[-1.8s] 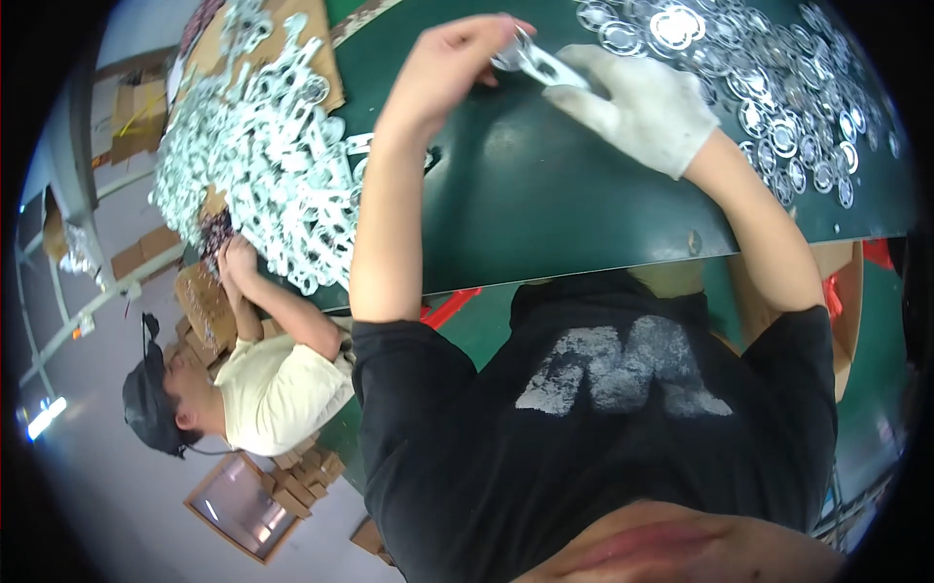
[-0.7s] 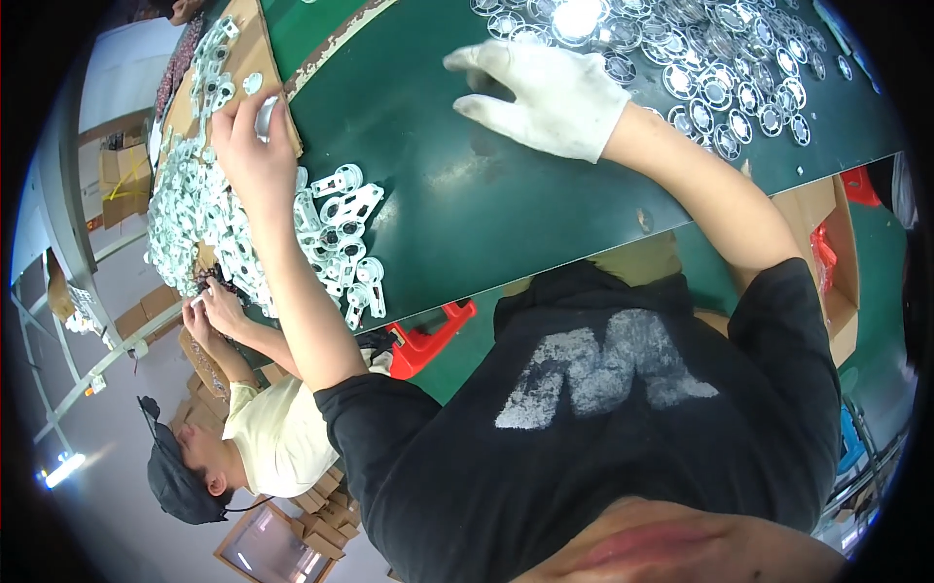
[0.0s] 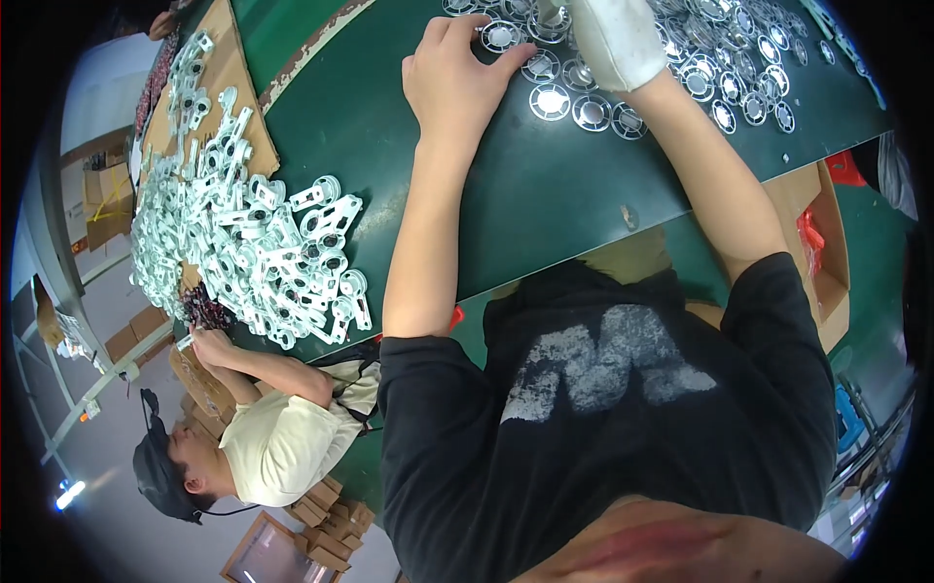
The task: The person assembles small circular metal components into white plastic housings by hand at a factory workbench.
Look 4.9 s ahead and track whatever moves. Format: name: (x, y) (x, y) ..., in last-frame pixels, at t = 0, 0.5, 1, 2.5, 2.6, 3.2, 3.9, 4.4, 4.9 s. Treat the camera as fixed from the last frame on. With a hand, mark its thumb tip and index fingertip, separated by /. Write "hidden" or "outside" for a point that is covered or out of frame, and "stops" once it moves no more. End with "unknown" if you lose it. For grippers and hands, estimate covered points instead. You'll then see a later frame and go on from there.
white plastic housing: (550, 17) (470, 40) (485, 83) (462, 108) (462, 106) (445, 101) hidden hidden hidden
round spoked metal disc: (501, 35) (427, 104) (427, 109) (461, 122) (461, 118) (413, 94) hidden hidden hidden
white plastic housing: hidden hidden hidden hidden hidden hidden (260, 181) (487, 45) (501, 25)
round spoked metal disc: hidden hidden hidden hidden hidden hidden hidden (551, 108) (525, 121)
left hand: (526, 50)/(482, 21) (419, 123)/(430, 71) (465, 125)/(420, 90) (482, 131)/(463, 82) (462, 120)/(462, 83) (396, 80)/(404, 77) (265, 179)/(248, 183) (492, 81)/(474, 35) (535, 135)/(521, 113)
right hand: outside (464, 21)/(487, 54) (497, 109)/(492, 77) (450, 143)/(455, 126) (458, 140)/(465, 120) (452, 131)/(449, 90) (464, 142)/(453, 126) outside/(466, 6) outside

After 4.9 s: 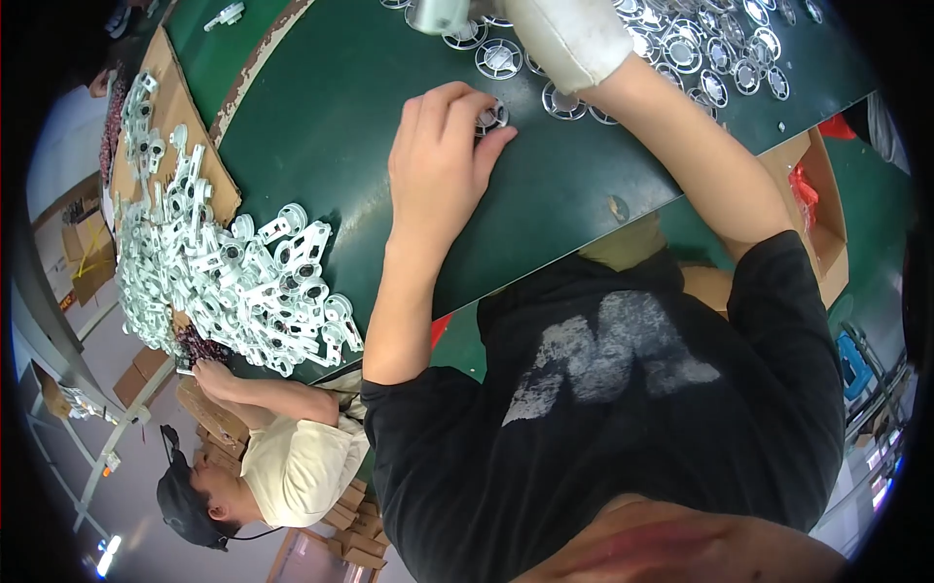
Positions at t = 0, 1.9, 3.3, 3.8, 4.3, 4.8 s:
white plastic housing: (442, 15) (447, 100) hidden hidden hidden hidden
white plastic housing: hidden hidden hidden (342, 141) (366, 106) (391, 74)
left hand: (502, 128)/(484, 106) (457, 134)/(426, 87) (296, 170)/(269, 183) (303, 152)/(326, 117) (517, 116)/(509, 79) (483, 114)/(439, 93)
right hand: outside (426, 133)/(456, 124) (433, 124)/(423, 88) (393, 152)/(352, 90) outside outside

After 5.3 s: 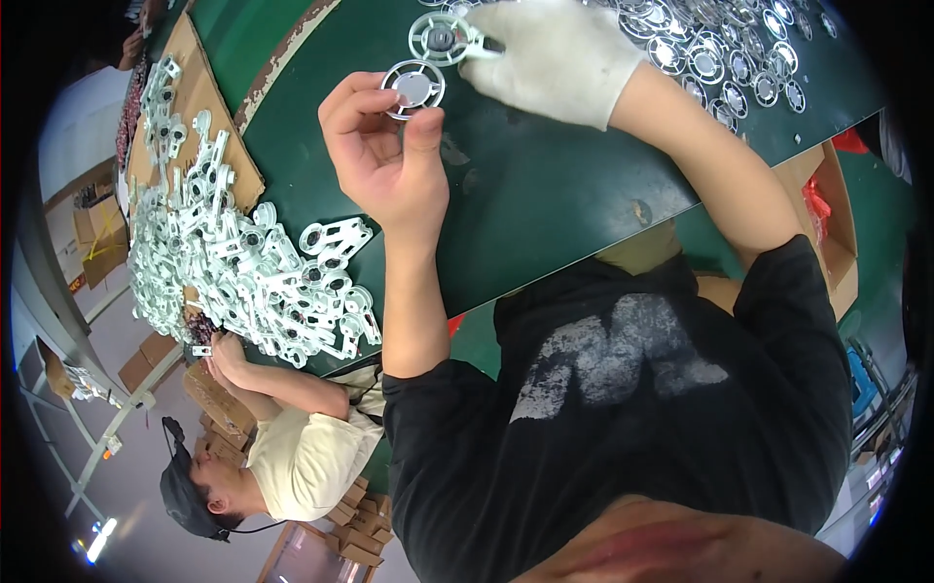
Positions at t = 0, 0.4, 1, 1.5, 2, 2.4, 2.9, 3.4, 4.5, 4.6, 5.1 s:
white plastic housing: (455, 41) (470, 91) (467, 88) (463, 86) (468, 106) (442, 80) (433, 96) hidden hidden hidden hidden
round spoked metal disc: (413, 89) (445, 87) (439, 88) (435, 89) (434, 97) (431, 95) (432, 109) hidden hidden hidden hidden
white plastic housing: hidden hidden hidden hidden hidden hidden hidden hidden (443, 72) (446, 22) hidden
left hand: (440, 106)/(382, 87) (474, 101)/(429, 82) (479, 108)/(427, 58) (466, 108)/(426, 61) (468, 117)/(429, 65) (462, 126)/(412, 54) (425, 119)/(425, 69) (242, 78)/(261, 74) (413, 81)/(395, 59) (418, 55)/(407, 37) (579, 130)/(573, 106)
right hand: (476, 58)/(497, 51) (494, 100)/(487, 71) (483, 95)/(481, 69) (472, 97)/(480, 77) (438, 111)/(493, 130) (425, 123)/(451, 124) (431, 126)/(444, 87) (447, 129)/(465, 105) (447, 54)/(443, 33) (454, 14)/outside outside

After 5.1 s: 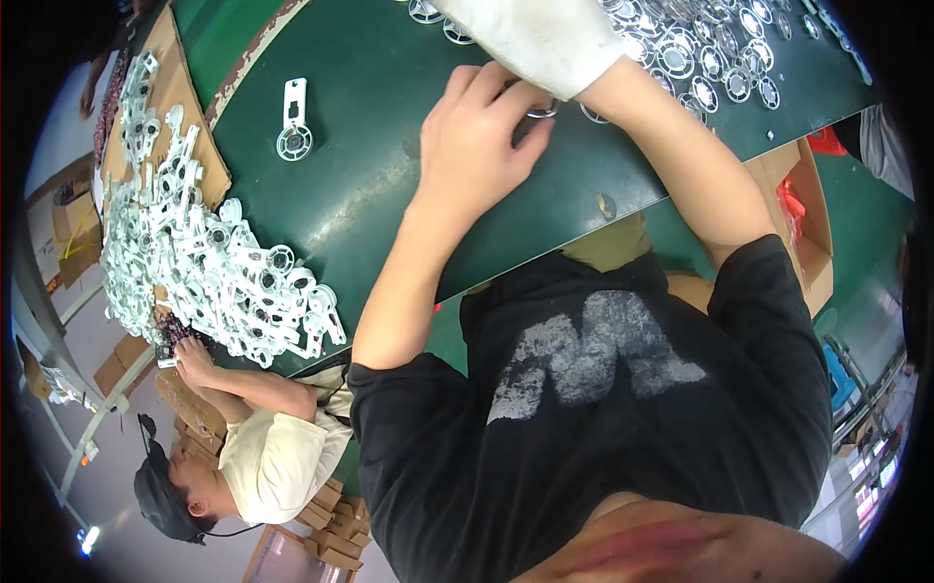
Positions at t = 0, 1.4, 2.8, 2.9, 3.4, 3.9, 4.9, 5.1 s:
white plastic housing: hidden hidden (419, 49) (425, 49) (405, 61) (393, 67) hidden hidden
round spoked metal disc: (539, 102) (487, 100) (389, 55) (394, 56) (396, 77) (391, 82) hidden hidden
white plastic housing: (295, 124) (295, 124) (295, 124) (295, 124) (295, 124) (295, 124) outside (414, 7)
left hand: (541, 125)/(535, 100) (480, 117)/(471, 57) (411, 80)/(373, 28) (411, 80)/(379, 29) (430, 96)/(394, 26) (394, 80)/(404, 48) (398, 34)/(373, 3) (475, 63)/(458, 33)
right hand: outside (432, 9)/outside (417, 60)/(418, 34) (421, 68)/(429, 42) (403, 103)/(399, 85) (398, 102)/(415, 71) (413, 6)/outside outside

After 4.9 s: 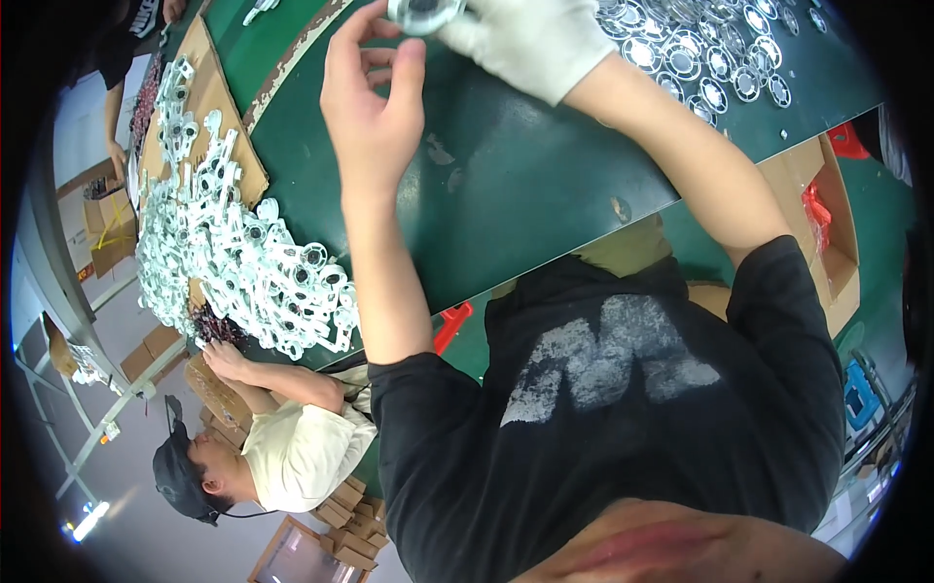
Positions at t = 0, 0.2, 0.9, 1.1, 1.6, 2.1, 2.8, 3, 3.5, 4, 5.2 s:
white plastic housing: (430, 12) (436, 22) (454, 58) (453, 73) (463, 92) (464, 92) (428, 89) (421, 70) hidden hidden hidden
round spoked metal disc: hidden (481, 38) (409, 114) (411, 117) (434, 98) (436, 101) (421, 101) (380, 71) hidden hidden hidden
white plastic housing: hidden hidden hidden hidden hidden hidden hidden hidden hidden (395, 123) (466, 42)
left hand: (422, 47)/(398, 19) (496, 73)/(479, 45) (418, 109)/(396, 86) (430, 130)/(406, 94) (463, 116)/(424, 78) (453, 118)/(427, 76) (415, 101)/(430, 70) (349, 63)/(372, 68) (283, 225)/(290, 258) (390, 144)/(372, 121) (402, 113)/(421, 76)
right hand: (434, 22)/(437, 8) outside (463, 68)/(469, 43) (475, 79)/(465, 54) (469, 95)/(462, 69) (448, 128)/(475, 125) (422, 118)/(433, 101) (431, 113)/(466, 91) (456, 123)/(477, 105) (404, 109)/(374, 87) (476, 56)/(482, 31)

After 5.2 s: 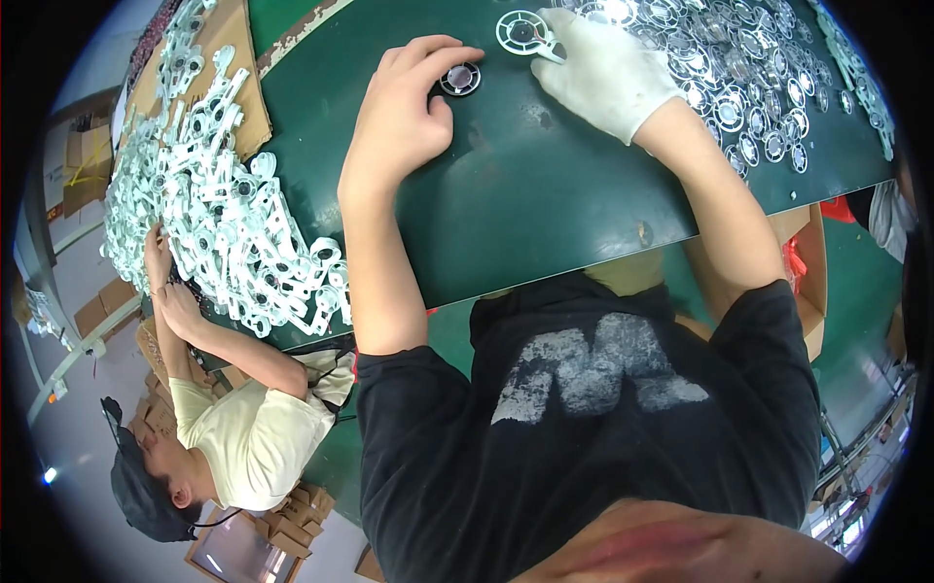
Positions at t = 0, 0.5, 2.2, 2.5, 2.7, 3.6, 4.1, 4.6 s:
white plastic housing: (531, 36) (526, 56) (494, 56) hidden hidden hidden hidden hidden
round spoked metal disc: (460, 77) (476, 55) (493, 68) hidden hidden hidden hidden hidden
white plastic housing: hidden hidden hidden hidden hidden (406, 172) (435, 155) (628, 32)
left hand: (443, 90)/(475, 57) (498, 79)/(476, 34) (513, 62)/(518, 41) outside (315, 68)/(313, 61) (422, 157)/(344, 136) (458, 155)/(414, 131) (587, 92)/(587, 53)
right hand: (539, 53)/(548, 31) (542, 72)/(544, 56) (490, 88)/(509, 74) (501, 74)/(502, 40) (503, 92)/(503, 62) (507, 97)/(502, 69) (486, 108)/(481, 72) outside

